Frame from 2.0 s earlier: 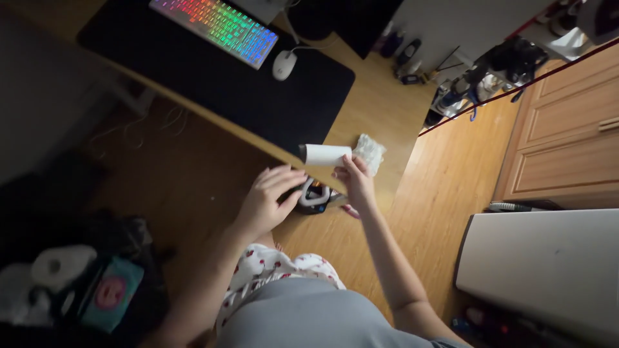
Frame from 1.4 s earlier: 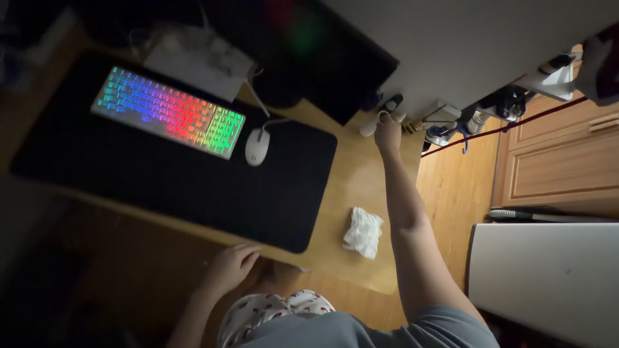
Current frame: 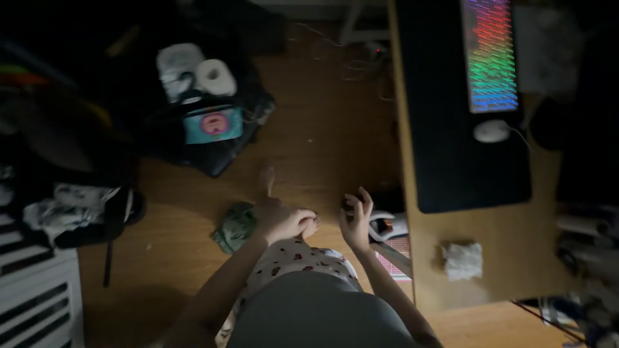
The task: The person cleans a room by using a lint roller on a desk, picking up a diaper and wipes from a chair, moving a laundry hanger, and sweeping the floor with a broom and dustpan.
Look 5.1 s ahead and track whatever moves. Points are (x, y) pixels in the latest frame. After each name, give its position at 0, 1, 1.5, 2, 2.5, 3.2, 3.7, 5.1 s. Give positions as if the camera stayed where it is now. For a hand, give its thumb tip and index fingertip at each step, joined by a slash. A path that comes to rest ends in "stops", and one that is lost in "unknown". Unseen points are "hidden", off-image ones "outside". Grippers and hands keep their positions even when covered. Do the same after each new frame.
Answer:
black clothes hanger: (198, 106) (243, 129) (235, 127) (204, 130) (212, 150) (217, 86) (208, 86) hidden
teal wet wipes pack: (214, 125) (214, 125) (246, 118) (238, 119) (229, 120) (233, 72) (236, 80) hidden
white folded diaper: (180, 70) (180, 70) (180, 70) (180, 70) (180, 70) (180, 70) (180, 70) (246, 117)
toilet paper roll: (216, 77) (216, 77) (216, 77) (216, 77) (216, 77) (271, 99) (271, 108) hidden
left hand: (310, 222)/(310, 217) (225, 134)/(222, 122) (225, 133)/(223, 135) (210, 129)/(214, 131) (225, 145)/(237, 148) (233, 94)/(228, 92) (236, 102)/(232, 102) (235, 116)/(220, 95)
right hand: (344, 210)/(347, 196) (264, 147)/(268, 136) (259, 137)/(279, 136) (251, 142)/(257, 144) (236, 148)/(238, 149) (266, 94)/(284, 86) (270, 93)/(280, 87) (249, 105)/(246, 104)

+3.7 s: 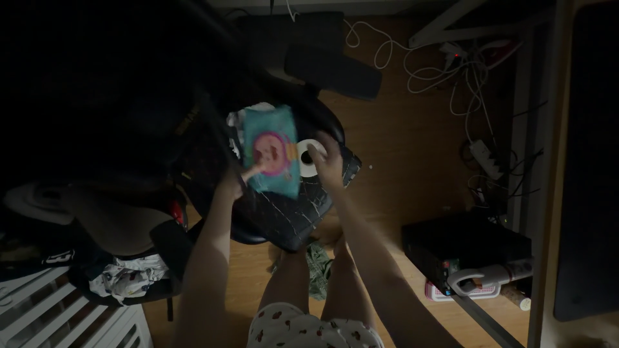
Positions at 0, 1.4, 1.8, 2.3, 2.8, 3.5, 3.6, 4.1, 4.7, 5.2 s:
black clothes hanger: (224, 147) hidden (177, 216) (211, 177) (294, 220) outside outside outside outside (431, 323)
teal wet wipes pack: (269, 151) hidden (273, 224) (265, 245) (311, 335) outside outside outside outside outside
white folded diaper: (238, 121) (282, 184) (221, 196) (237, 195) (309, 207) (397, 340) outside outside outside (414, 323)
toilet paper roll: (309, 158) hidden (284, 166) (330, 217) outside outside outside outside outside outside
left hand: (265, 164)/(258, 159) (272, 198)/(244, 164) (221, 218)/(222, 198) (231, 212)/(223, 200) (288, 236)/(291, 226) outside/(374, 336) outside outside/(442, 340) (452, 346)/(449, 339) (398, 314)/(397, 311)
right hand: (311, 148)/(323, 134) (290, 179)/(283, 172) (281, 186)/(284, 165) (311, 216)/(328, 199) (363, 285)/(367, 240) outside outside outside outside outside

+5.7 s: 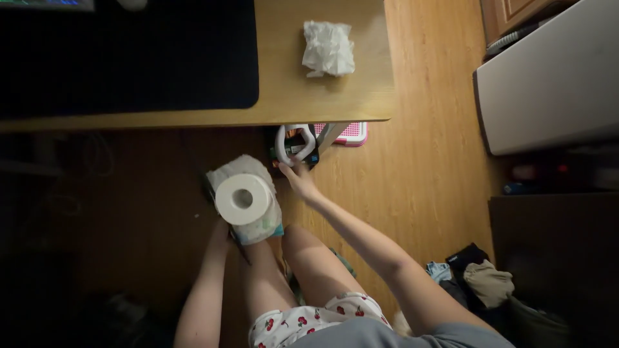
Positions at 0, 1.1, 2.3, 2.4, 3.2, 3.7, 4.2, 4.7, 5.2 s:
black clothes hanger: (215, 201) (246, 163) (272, 154) (273, 152) (270, 219) (266, 284) outside outside outside
teal wet wipes pack: (276, 231) (288, 169) (295, 161) (297, 158) (285, 188) (285, 188) hidden hidden hidden
white folded diaper: (248, 189) (276, 164) (293, 146) (296, 143) (281, 166) (281, 166) (281, 166) (281, 166) hidden
toilet paper roll: (243, 199) (265, 137) hidden hidden hidden hidden hidden hidden hidden
white handheld vacuum: (295, 143) (320, 193) (346, 224) (345, 223) (336, 255) (346, 344) outside outside outside
left hand: (231, 204)/(239, 198) (250, 155)/(256, 155) (267, 129)/(263, 129) (269, 128)/(261, 129) (228, 179)/(232, 180) (262, 308)/(263, 305) outside outside outside
right hand: (282, 165)/(289, 155) (332, 250)/(333, 241) (371, 269)/(370, 251) (372, 271)/(371, 252) (361, 311)/(357, 299) outside outside outside outside

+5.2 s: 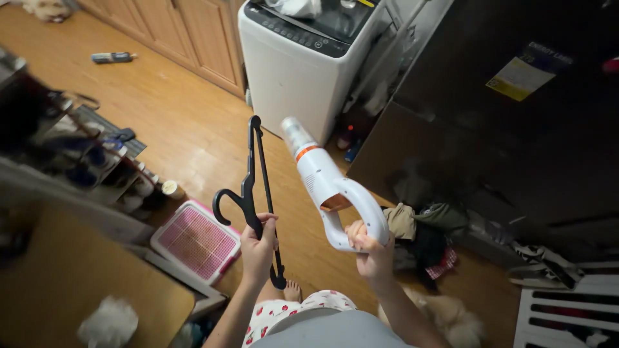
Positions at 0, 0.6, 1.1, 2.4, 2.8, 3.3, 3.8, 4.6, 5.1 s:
black clothes hanger: (255, 201) (280, 97) (288, 32) (279, 25) (287, 26) (305, 23) outside outside outside
white handheld vacuum: (327, 184) (357, 65) outside outside (370, 0) (369, 2) outside outside outside
left hand: (271, 220)/(275, 218) (294, 90)/(297, 92) (313, 2)/(315, 5) outside outside outside outside outside outside
right hand: (362, 239)/(364, 247) (350, 81)/(351, 84) (368, 1)/(373, 6) outside/(351, 1) (334, 10)/(341, 10) (331, 10)/(339, 7) (342, 8)/(347, 0) outside outside

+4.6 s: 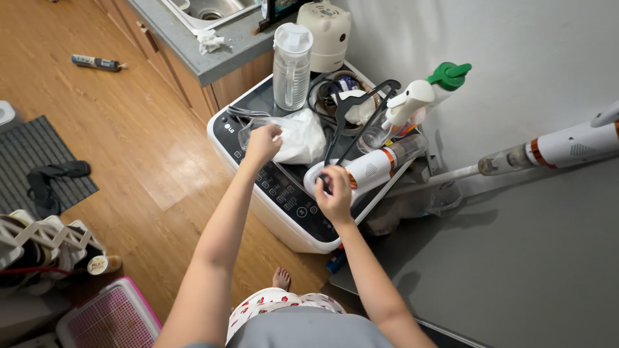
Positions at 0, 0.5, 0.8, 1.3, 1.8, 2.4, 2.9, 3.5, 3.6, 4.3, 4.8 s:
clear plastic bag: (259, 133) (263, 133) (281, 132) (289, 120) (278, 122) (291, 130) (282, 118) (221, 116) (213, 128) (173, 209) (177, 272)
white filled plastic bag: (301, 136) (301, 136) (301, 136) (295, 140) (284, 144) (292, 152) (282, 139) (269, 142) stops
left hand: (284, 135)/(279, 127) (283, 142)/(282, 139) (277, 133)/(276, 129) (284, 110)/(281, 107) (263, 115)/(266, 97) (284, 127)/(278, 129) (276, 102)/(279, 102) (148, 98)/(156, 91) (144, 121)/(151, 112) (64, 235)/(73, 224) (125, 260)/(136, 252)
right hand: (319, 179)/(323, 171) (290, 157)/(280, 145) (286, 142)/(287, 137) (287, 141)/(294, 123) (301, 137)/(294, 132) (300, 127)/(296, 125) (282, 139)/(282, 133) (281, 135)/(279, 108) (261, 149)/(274, 105) (220, 188)/(216, 187) (135, 274)/(138, 267)

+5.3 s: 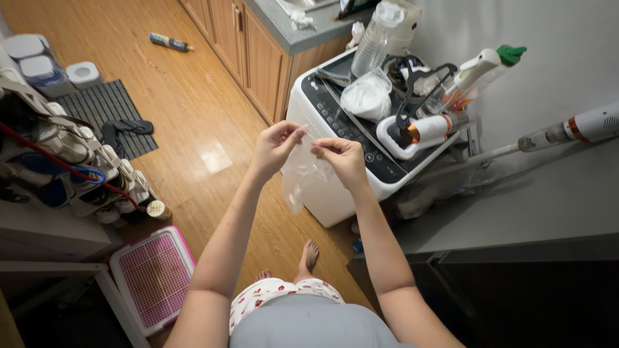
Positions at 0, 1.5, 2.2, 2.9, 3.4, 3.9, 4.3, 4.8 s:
clear plastic bag: (304, 174) (297, 175) (283, 164) (257, 214) (195, 268) (97, 314) (48, 302) (11, 307)
left hand: (301, 132)/(304, 133) (268, 147)/(275, 153) (264, 167)/(271, 153) (249, 236)/(233, 216) (175, 314)/(106, 336) outside (58, 345)/(32, 342) outside
right hand: (317, 147)/(315, 145) (329, 161)/(330, 163) (306, 178)/(303, 175) (279, 219)/(266, 198) (200, 261)/(182, 236) (91, 304)/(68, 278) (57, 287)/(48, 261) (16, 295)/outside

